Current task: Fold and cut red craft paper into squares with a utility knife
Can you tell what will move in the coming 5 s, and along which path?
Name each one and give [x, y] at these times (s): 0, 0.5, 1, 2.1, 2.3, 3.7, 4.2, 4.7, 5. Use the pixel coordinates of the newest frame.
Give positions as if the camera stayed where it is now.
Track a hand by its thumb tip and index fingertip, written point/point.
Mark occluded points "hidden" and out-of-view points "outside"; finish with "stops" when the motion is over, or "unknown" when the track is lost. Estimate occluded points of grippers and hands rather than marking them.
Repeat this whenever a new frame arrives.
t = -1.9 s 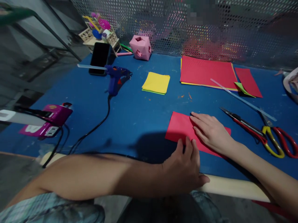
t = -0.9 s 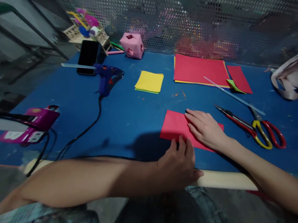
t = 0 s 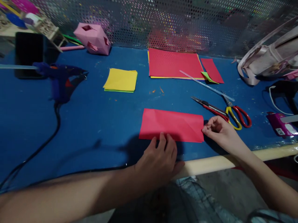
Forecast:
left hand: [181, 161]/[174, 141] [182, 161]/[175, 141] [188, 165]/[180, 139] [188, 165]/[179, 141] stops
right hand: [203, 127]/[209, 127] [202, 132]/[204, 130] [202, 131]/[204, 130] [183, 141]/[169, 129] [178, 138]/[163, 127] [156, 132]/[145, 114] [153, 131]/[145, 115] [185, 133]/[178, 112] [186, 139]/[178, 115]

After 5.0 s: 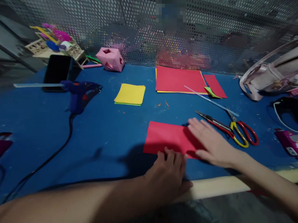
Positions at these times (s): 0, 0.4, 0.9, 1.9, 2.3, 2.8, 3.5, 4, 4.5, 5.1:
folded red paper sheet: [175, 139] [175, 139] [174, 142] [172, 138] [162, 146] [175, 130] [171, 130] [164, 130] [167, 133] [167, 133]
left hand: [191, 182]/[183, 156] [191, 182]/[184, 156] [189, 182]/[182, 156] [178, 120]/[177, 122] [170, 129]/[163, 133] [154, 122]/[144, 125] [144, 114]/[143, 116] [169, 149]/[171, 150] [173, 164]/[177, 154] [164, 174]/[160, 162]
right hand: [191, 154]/[182, 129] [189, 153]/[179, 132] [167, 134]/[161, 122] [187, 107]/[186, 110] [182, 107]/[184, 113] [196, 103]/[201, 115] [188, 110]/[186, 111] [186, 125]/[178, 122] [195, 152]/[195, 136] [197, 149]/[197, 136]

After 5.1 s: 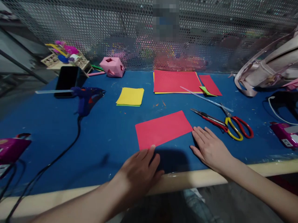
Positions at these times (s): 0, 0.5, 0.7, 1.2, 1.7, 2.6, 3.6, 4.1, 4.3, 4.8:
folded red paper sheet: [163, 130] [163, 130] [163, 130] [162, 124] [167, 121] [165, 122] [166, 123] [166, 123] [164, 124] [164, 124]
red and black utility knife: [210, 119] [210, 119] [210, 119] [210, 119] [208, 117] [202, 122] [205, 119] [207, 133] stops
left hand: [161, 166]/[158, 156] [166, 168]/[158, 155] [158, 172]/[150, 158] [134, 140]/[141, 143] [169, 130]/[167, 113] [170, 122]/[168, 109] [165, 119]/[168, 120] [166, 118]/[170, 112] [167, 127]/[172, 125] [165, 133]/[174, 130]
right hand: [192, 144]/[193, 132] [167, 160]/[163, 146] [185, 147]/[186, 133] [185, 137]/[184, 131] [211, 124]/[209, 117] [210, 130]/[204, 119] [215, 129]/[210, 118] [218, 141]/[210, 132] [218, 142]/[210, 133] [218, 143]/[210, 134]

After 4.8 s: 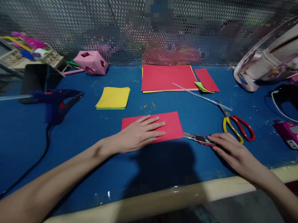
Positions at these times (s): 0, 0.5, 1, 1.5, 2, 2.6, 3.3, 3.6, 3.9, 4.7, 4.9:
red and black utility knife: [202, 139] [201, 137] [201, 138] [200, 140] [199, 142] [197, 144] [193, 145] [190, 146] [188, 147] [184, 149] [181, 149]
right hand: [215, 149]/[206, 139] [214, 145]/[205, 137] [215, 144]/[206, 137] [214, 149]/[205, 139] [213, 151]/[203, 142] [211, 153]/[202, 144] [208, 155]/[200, 145] [206, 156]/[198, 146] [205, 157]/[196, 147] [199, 160]/[190, 150] [196, 160]/[187, 149]

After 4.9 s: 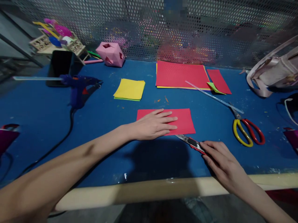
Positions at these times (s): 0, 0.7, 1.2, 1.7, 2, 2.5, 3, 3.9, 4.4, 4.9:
red and black utility knife: [194, 144] [190, 144] [186, 145] [181, 144] [180, 144] [176, 144] [173, 143] [166, 145] [162, 146] [160, 146]
left hand: [167, 132]/[175, 129] [163, 127]/[173, 127] stops
right hand: [207, 156]/[199, 145] [203, 156]/[194, 144] [199, 156]/[191, 145] [195, 156]/[186, 146] [193, 155]/[184, 144] [190, 155]/[181, 144] [187, 154]/[179, 144] [181, 155]/[172, 146] [177, 155]/[168, 146] [175, 156]/[166, 146]

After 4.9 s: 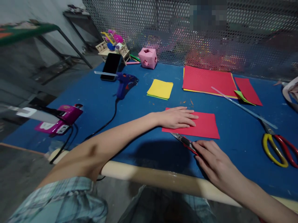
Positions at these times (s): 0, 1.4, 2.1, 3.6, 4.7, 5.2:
folded red paper sheet: [191, 123] [191, 123] [191, 123] [194, 114] [195, 119] [197, 120]
red and black utility knife: [187, 143] [181, 142] [205, 130] [256, 135] hidden hidden
left hand: [188, 127]/[195, 126] [187, 127]/[195, 127] [188, 126]/[194, 123] [185, 111]/[186, 102] [184, 108]/[186, 109] [185, 110]/[189, 105]
right hand: [199, 156]/[190, 145] [191, 153]/[184, 144] [217, 144]/[210, 132] [219, 122]/[211, 117] [227, 110]/[226, 110] [226, 113]/[226, 115]

